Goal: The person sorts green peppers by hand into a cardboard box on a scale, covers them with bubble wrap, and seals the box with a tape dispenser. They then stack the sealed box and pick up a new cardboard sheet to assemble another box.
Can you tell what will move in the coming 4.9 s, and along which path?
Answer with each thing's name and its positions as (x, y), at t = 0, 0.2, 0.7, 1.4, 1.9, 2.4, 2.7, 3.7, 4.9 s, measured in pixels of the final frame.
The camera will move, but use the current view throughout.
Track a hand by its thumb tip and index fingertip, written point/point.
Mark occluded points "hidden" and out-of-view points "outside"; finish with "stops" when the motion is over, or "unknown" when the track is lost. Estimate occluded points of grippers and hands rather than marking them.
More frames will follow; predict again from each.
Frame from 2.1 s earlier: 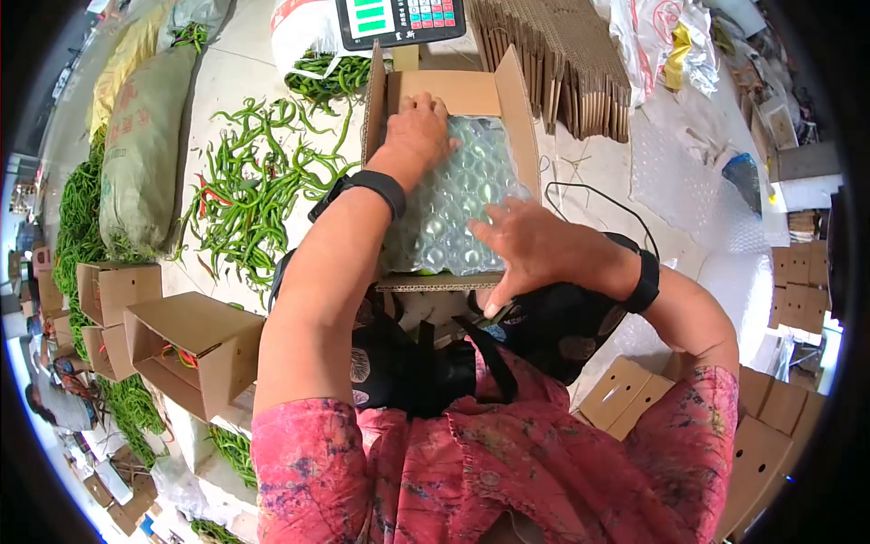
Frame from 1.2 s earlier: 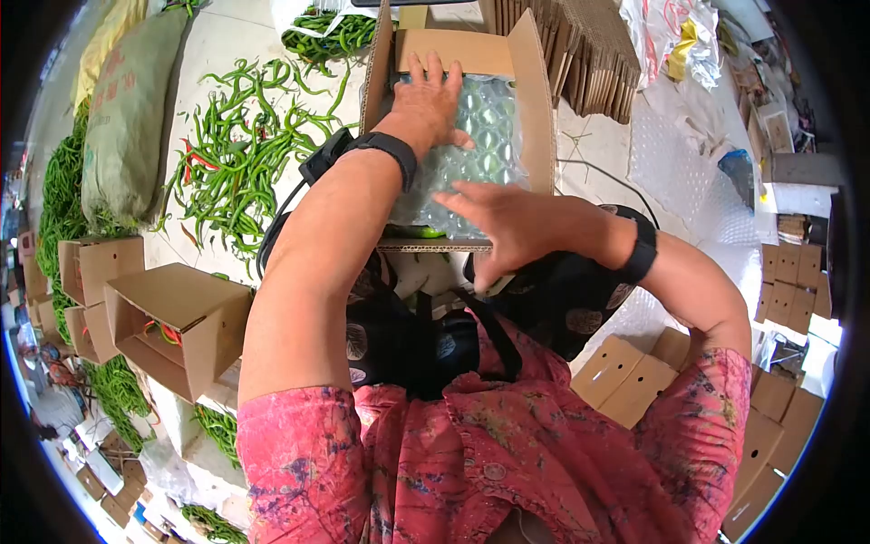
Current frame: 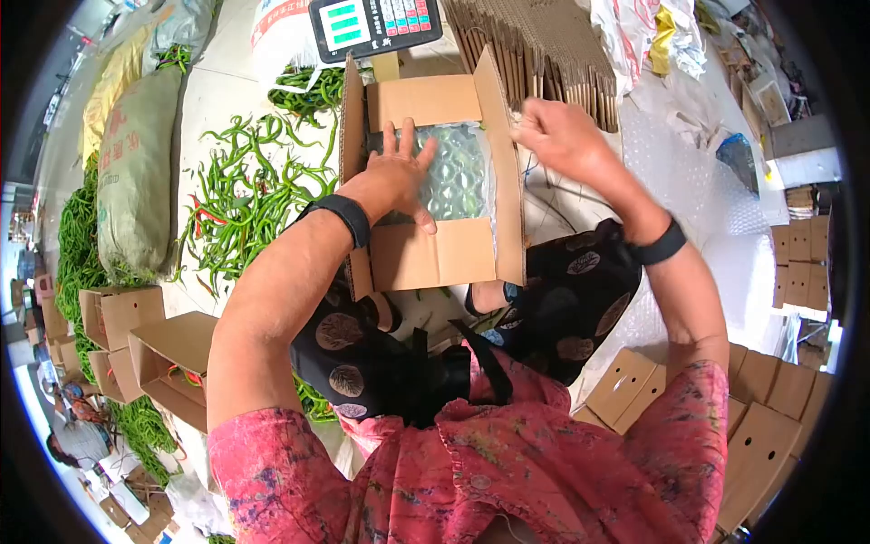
cardboard box of green peppers: (432, 181) (424, 179) (424, 178) (430, 177) (437, 167) (437, 167) (437, 167) (438, 164) (378, 166)
small bubble wrap liner: (438, 173) (432, 171) (399, 174) hidden hidden hidden hidden hidden hidden
loose white bubble wrap sheet: (636, 326) (636, 326) (636, 326) (636, 326) (636, 326) (625, 267) (608, 314) (612, 287) hidden
yellow tape dispenser: hidden hidden hidden hidden (562, 233) (562, 233) (562, 233) (613, 127) (367, 141)
left hand: (423, 234)/(431, 140) (423, 234)/(427, 139) (375, 100)/(353, 58) (461, 153)/(464, 118) (463, 147)/(474, 124) (471, 147)/(480, 122) (467, 146)/(474, 123) (474, 144)/(485, 113) (287, 174)/(289, 194)
right hand: (508, 147)/(525, 148) (495, 173)/(515, 180) (448, 201)/(462, 175) (497, 166)/(499, 166) (580, 309)/(582, 305) (590, 250)/(588, 236) (558, 309)/(563, 300) (604, 151)/(601, 128) (448, 158)/(421, 121)

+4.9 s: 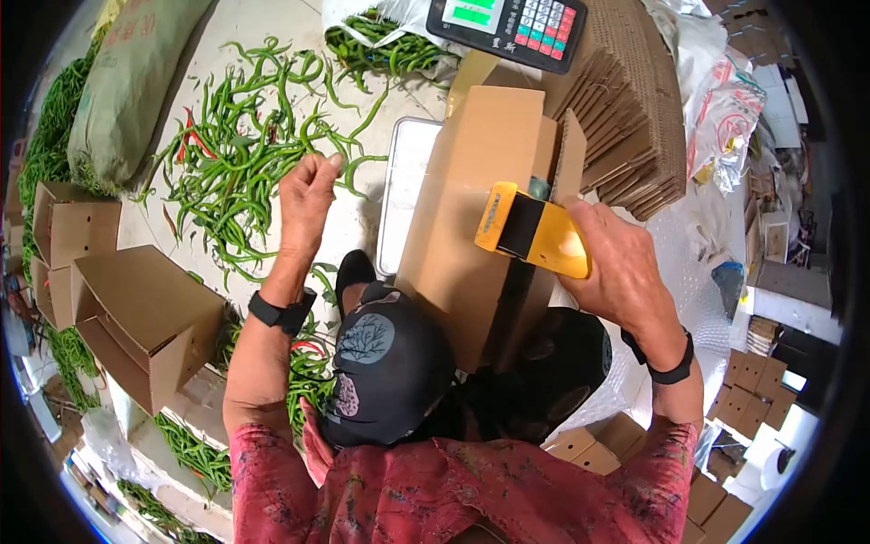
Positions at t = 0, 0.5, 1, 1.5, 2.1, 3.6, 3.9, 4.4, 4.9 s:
cardboard box of green peppers: (483, 224) (485, 222) (488, 219) (529, 213) (509, 219) (464, 197) (462, 198) (464, 198) (473, 221)
yellow tape dispenser: (533, 231) (504, 214) (508, 214) (548, 230) (569, 242) (501, 185) (554, 229) (539, 249) (579, 265)
left hand: (336, 160)/(329, 186) (419, 197)/(409, 199) (416, 179)/(412, 164) (579, 143)/(601, 124) (579, 170)/(585, 161) (439, 125)/(424, 102) (440, 126)/(417, 100) (453, 142)/(438, 95) (427, 134)/(441, 158)
right hand: (568, 259)/(569, 209) (549, 255)/(546, 203) (551, 254)/(548, 202) (555, 262)/(564, 210) (580, 273)/(586, 225) (523, 220)/(524, 178) (558, 260)/(569, 220) (535, 266)/(550, 237) (573, 285)/(586, 254)

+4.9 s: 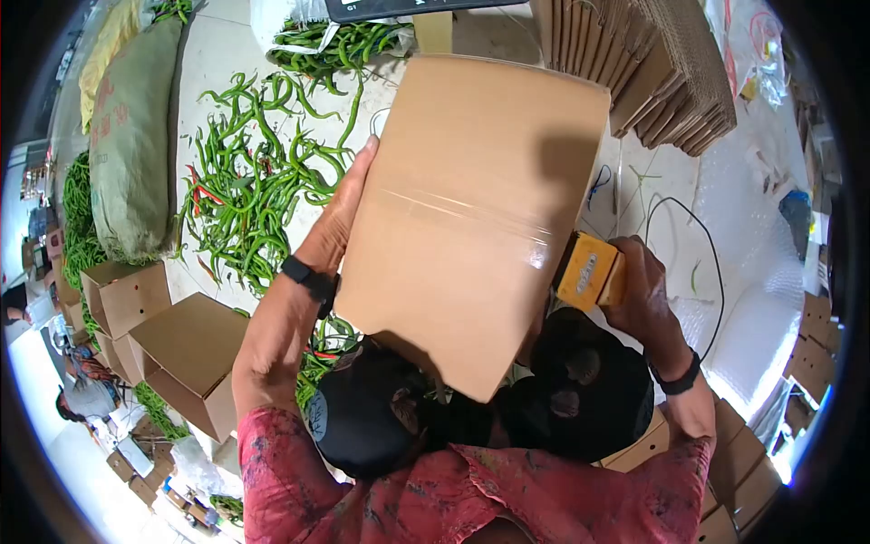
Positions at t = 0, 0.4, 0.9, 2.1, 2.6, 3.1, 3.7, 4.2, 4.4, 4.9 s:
cardboard box of green peppers: (469, 218) (454, 208) (442, 208) (368, 190) (426, 192) (523, 226) (486, 216) (478, 208) stops
yellow tape dispenser: (591, 272) (487, 234) (488, 242) (528, 237) (562, 222) (597, 142) (634, 158) (661, 311) (649, 322) (440, 293)
left hand: (373, 140)/(411, 155) (393, 143)/(385, 114) (424, 131)/(397, 79) (309, 112)/(323, 112) (357, 122)/(350, 87) (451, 246)/(447, 212) (327, 228)/(342, 232) (299, 192)/(296, 152) (232, 262)/(335, 192) (315, 279)/(356, 283)
right hand: (598, 283)/(608, 245) (544, 267)/(542, 216) (557, 278)/(553, 224) (549, 256)/(549, 236) (561, 234)/(564, 213) (594, 139)/(586, 119) (638, 162)/(617, 127) (661, 341)/(662, 265) (615, 383)/(665, 290) (458, 334)/(461, 280)

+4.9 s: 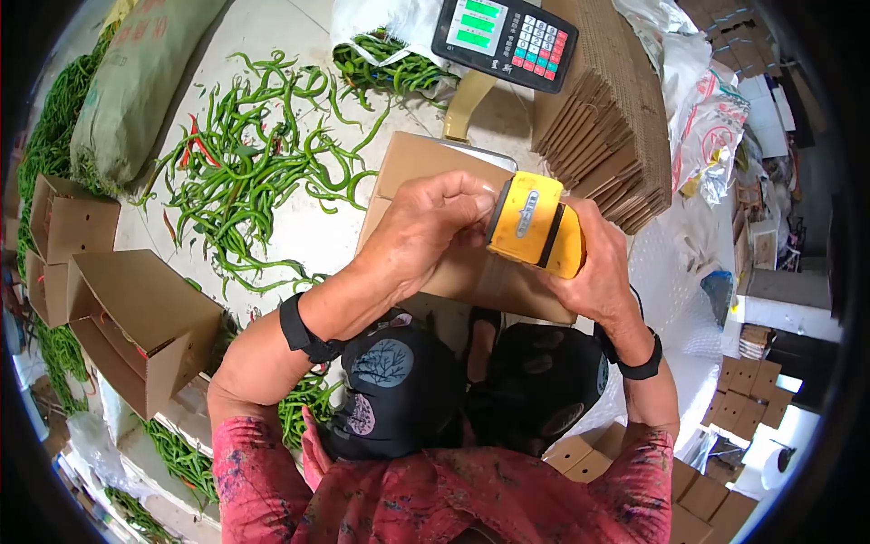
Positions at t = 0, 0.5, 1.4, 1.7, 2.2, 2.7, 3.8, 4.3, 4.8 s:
cardboard box of green peppers: (462, 228) (462, 228) (462, 228) (462, 228) (459, 237) (458, 228) (489, 233) (474, 227) (498, 232)
yellow tape dispenser: (536, 224) (516, 231) (462, 215) (470, 211) (487, 211) (480, 217) (544, 285) (525, 270) (529, 291)
left hand: (489, 187)/(497, 203) (314, 148)/(318, 160) (352, 194)/(349, 199) (368, 204)/(363, 202) (378, 163)/(391, 169) (422, 152)/(398, 115) (402, 141)/(395, 111) (558, 244)/(575, 207) (558, 241)/(574, 205)
right hand: (535, 256)/(555, 214) (522, 252)/(537, 220) (464, 222)/(461, 180) (458, 220)/(460, 181) (472, 222)/(469, 182) (516, 240)/(521, 200) (578, 297)/(596, 271) (554, 292)/(574, 269) (558, 304)/(567, 291)

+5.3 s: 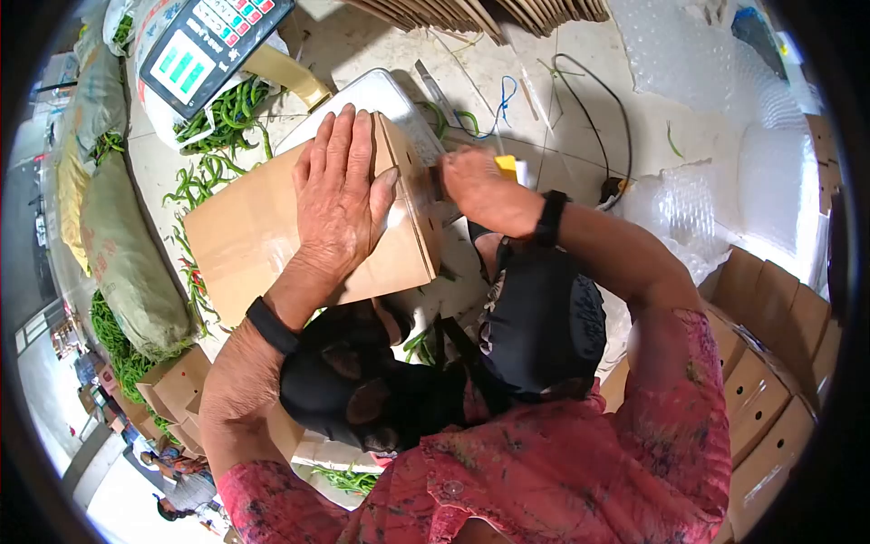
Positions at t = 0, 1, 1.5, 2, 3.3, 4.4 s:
cardboard box of green peppers: (313, 220) (431, 191) hidden hidden hidden hidden
left hand: (386, 173)/(366, 114) (246, 207)/(240, 195) (148, 134)/(244, 49) unknown
right hand: (473, 195)/(451, 159) (520, 153)/(479, 160) (794, 282)/(752, 253) unknown

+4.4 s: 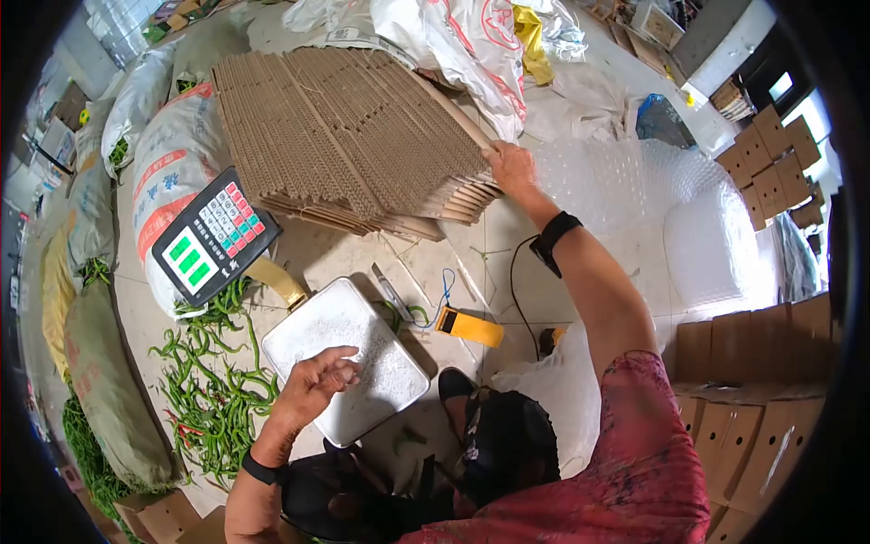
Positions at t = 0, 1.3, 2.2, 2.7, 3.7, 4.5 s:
empty folding cardboard box: (455, 116) (642, 382) (314, 518) (308, 515) (294, 463) (266, 474)
left hand: (350, 373)/(355, 355) (546, 418)/(599, 357) (239, 462)/(231, 449) (172, 399)/(137, 380) (244, 501)/(225, 475) (230, 527)/(219, 483)
right hand: (489, 152)/(492, 146) (718, 456)/(727, 434) outside/(501, 536) outside/(311, 491) (329, 326)/(331, 296) (273, 405)/(266, 384)

